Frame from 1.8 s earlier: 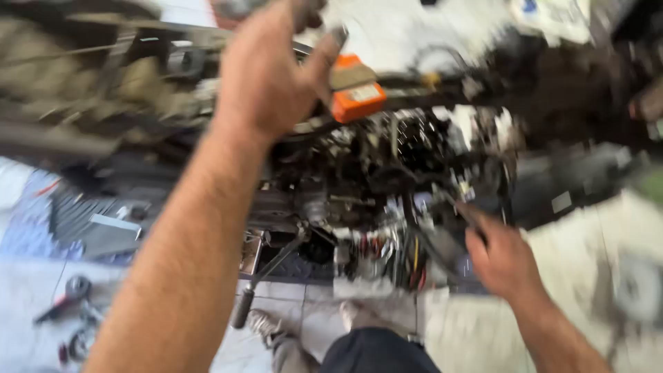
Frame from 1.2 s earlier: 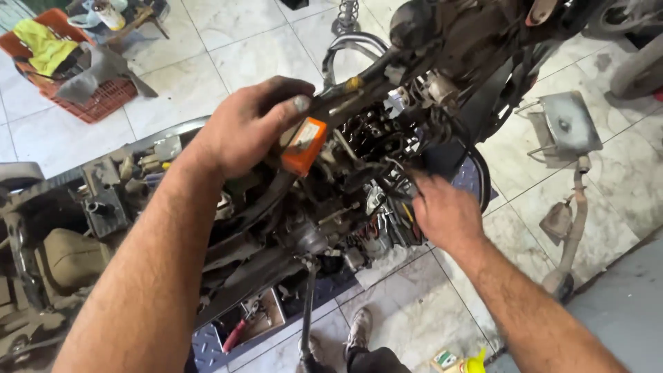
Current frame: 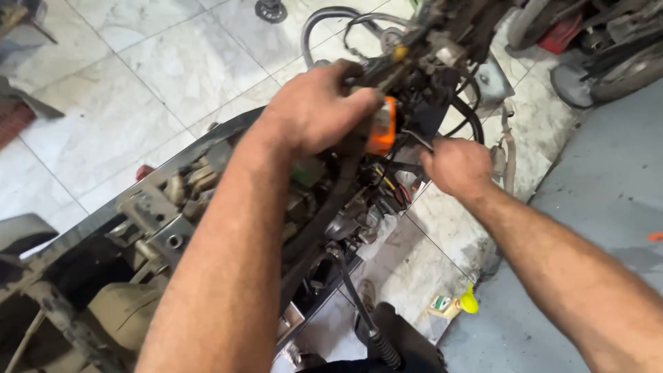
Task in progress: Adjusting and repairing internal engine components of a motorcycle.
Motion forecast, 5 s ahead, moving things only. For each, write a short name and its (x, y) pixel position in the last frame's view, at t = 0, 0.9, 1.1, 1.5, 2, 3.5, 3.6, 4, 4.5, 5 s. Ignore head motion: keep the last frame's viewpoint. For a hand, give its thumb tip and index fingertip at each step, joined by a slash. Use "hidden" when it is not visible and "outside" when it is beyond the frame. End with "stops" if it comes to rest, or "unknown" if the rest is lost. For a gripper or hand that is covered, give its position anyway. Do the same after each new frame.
metal wrench: (423, 142) (428, 146) (428, 156) (432, 146) (424, 153) (457, 127) (465, 139) (436, 161) (454, 119) (468, 150)
left hand: (377, 95)/(357, 70) (398, 230)/(377, 205) (355, 318)/(347, 288) (363, 281)/(355, 257) (315, 248)/(311, 241) unknown
right hand: (422, 154)/(441, 158) (423, 161)/(443, 165) (425, 165)/(445, 173) (430, 157)/(449, 162) (424, 160)/(442, 162) (458, 139)/(463, 132) (460, 146)/(464, 136) (450, 180)/(445, 170) (459, 132)/(463, 123) (470, 157)/(465, 136)

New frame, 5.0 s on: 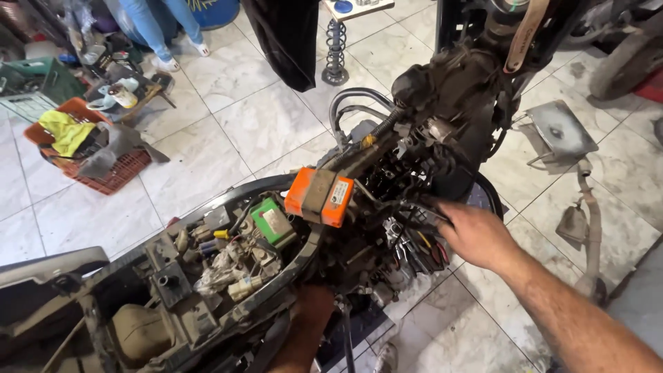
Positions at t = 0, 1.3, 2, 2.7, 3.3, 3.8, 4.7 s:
metal wrench: (435, 216) (411, 210) (433, 188) (421, 226) (387, 229) (427, 220) (489, 234)
left hand: (324, 305)/(318, 307) (307, 329)/(300, 323) (322, 289)/(312, 282) (350, 350)/(330, 326) (400, 254)/(392, 245) (404, 244)/(392, 239) (430, 272)/(407, 264)
right hand: (435, 223)/(434, 202) (422, 226)/(422, 217) (434, 189)/(437, 181) (421, 219)/(408, 224) (394, 207)/(376, 207) (419, 202)/(403, 207) (493, 233)/(481, 232)

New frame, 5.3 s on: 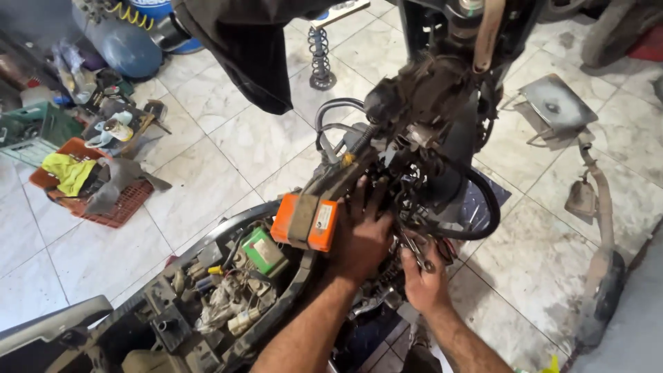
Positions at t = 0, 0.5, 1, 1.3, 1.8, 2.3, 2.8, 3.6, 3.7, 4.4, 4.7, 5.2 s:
metal wrench: (413, 250) (426, 211) (433, 202) (429, 227) (411, 194) (443, 207) (421, 192) (422, 208) (423, 210) (403, 241) (400, 243) (435, 231)
left hand: (389, 237)/(388, 211) (396, 216)/(388, 193) (398, 218)/(390, 191) (390, 216)/(386, 187) (374, 232)/(368, 208) (376, 233)/(372, 215) (375, 233)/(369, 212) (374, 230)/(368, 211) (374, 231)/(369, 212) (380, 213)/(382, 188) (385, 214)/(386, 195) (387, 216)/(387, 190)
right hand: (408, 248)/(408, 232) (449, 201)/(434, 202) (460, 197)/(450, 196) (439, 224)/(425, 215) (406, 191)/(402, 194) (461, 201)/(445, 201) (430, 180)/(418, 191) (430, 212)/(417, 211) (435, 215)/(420, 213) (407, 243)/(401, 232) (408, 233)/(399, 238) (427, 227)/(423, 235)

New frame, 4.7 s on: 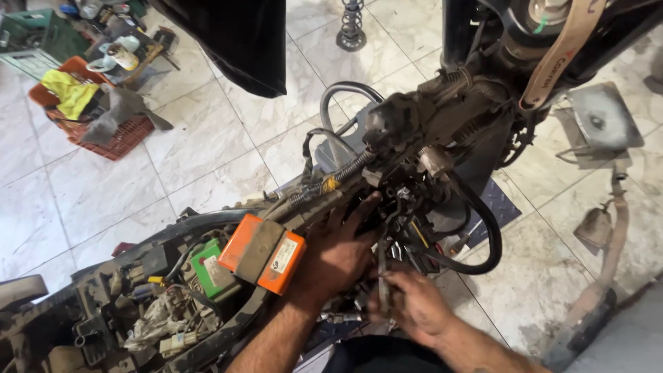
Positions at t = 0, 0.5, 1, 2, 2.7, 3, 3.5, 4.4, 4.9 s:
metal wrench: (382, 278) (424, 275) (378, 273) (409, 254) (361, 267) (403, 247) (364, 268) (370, 267) (407, 259)
right hand: (393, 270)/(383, 270) (416, 269)/(410, 273) (387, 264)/(377, 265) (410, 249)/(402, 251) (375, 254)/(366, 252) (402, 242)/(396, 246) (381, 252)/(368, 246) (384, 247)/(374, 245) (404, 259)/(396, 249)

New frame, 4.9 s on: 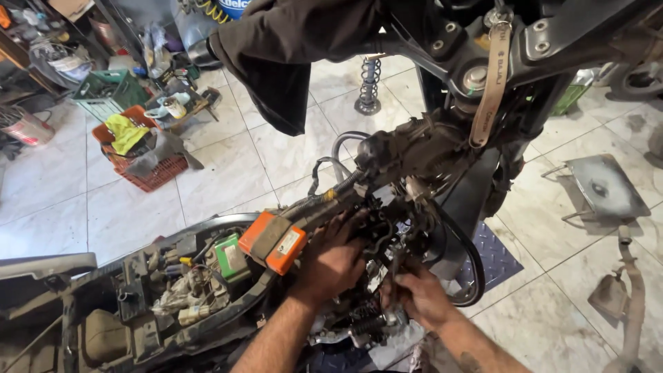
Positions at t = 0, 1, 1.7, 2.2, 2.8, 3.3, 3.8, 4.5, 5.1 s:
metal wrench: (394, 278) (386, 266) (392, 278) (372, 291) (393, 262) (355, 282) (385, 284) (414, 274) (359, 297)
left hand: (363, 270)/(365, 252) (372, 262)/(361, 254) (362, 264)/(366, 255) (363, 259)/(373, 239) (361, 256)/(369, 245) (364, 259)/(370, 248) stops
right hand: (391, 277)/(385, 269) (403, 257)/(395, 253) (392, 263)/(384, 261) (380, 276)/(374, 279) (394, 264)/(387, 269) (374, 267)/(366, 261) (383, 277)/(377, 273) (405, 265)/(397, 268) (369, 269)/(361, 264)

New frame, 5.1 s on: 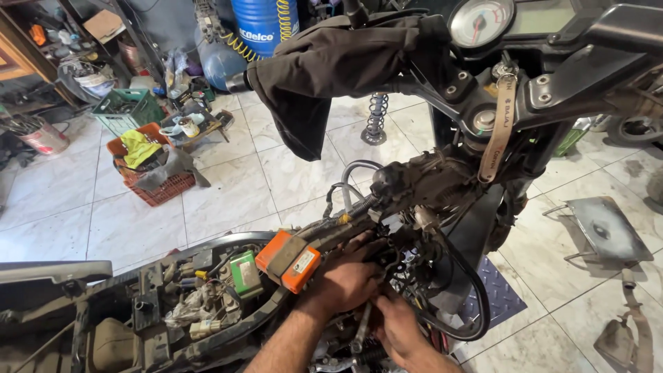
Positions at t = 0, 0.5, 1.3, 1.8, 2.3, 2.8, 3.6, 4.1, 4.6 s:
metal wrench: (365, 321) (404, 292) (381, 313) (379, 314) (409, 301) (368, 311) (364, 305) (400, 315) (369, 309)
left hand: (374, 283)/(380, 273) (374, 283)/(377, 274) (374, 286)/(379, 275) (375, 284)/(383, 272) (377, 281)/(385, 269) (376, 284)/(382, 275) (375, 281)/(383, 271) (374, 279)/(383, 260) (376, 283)/(385, 273)
right hand: (376, 293)/(368, 288) (406, 285)/(399, 287) (392, 287)/(384, 286) (383, 296)/(378, 297) (401, 292)/(399, 303) (384, 289)/(377, 293) (381, 289)/(374, 291) (395, 298)/(388, 307) (383, 288)/(369, 289)

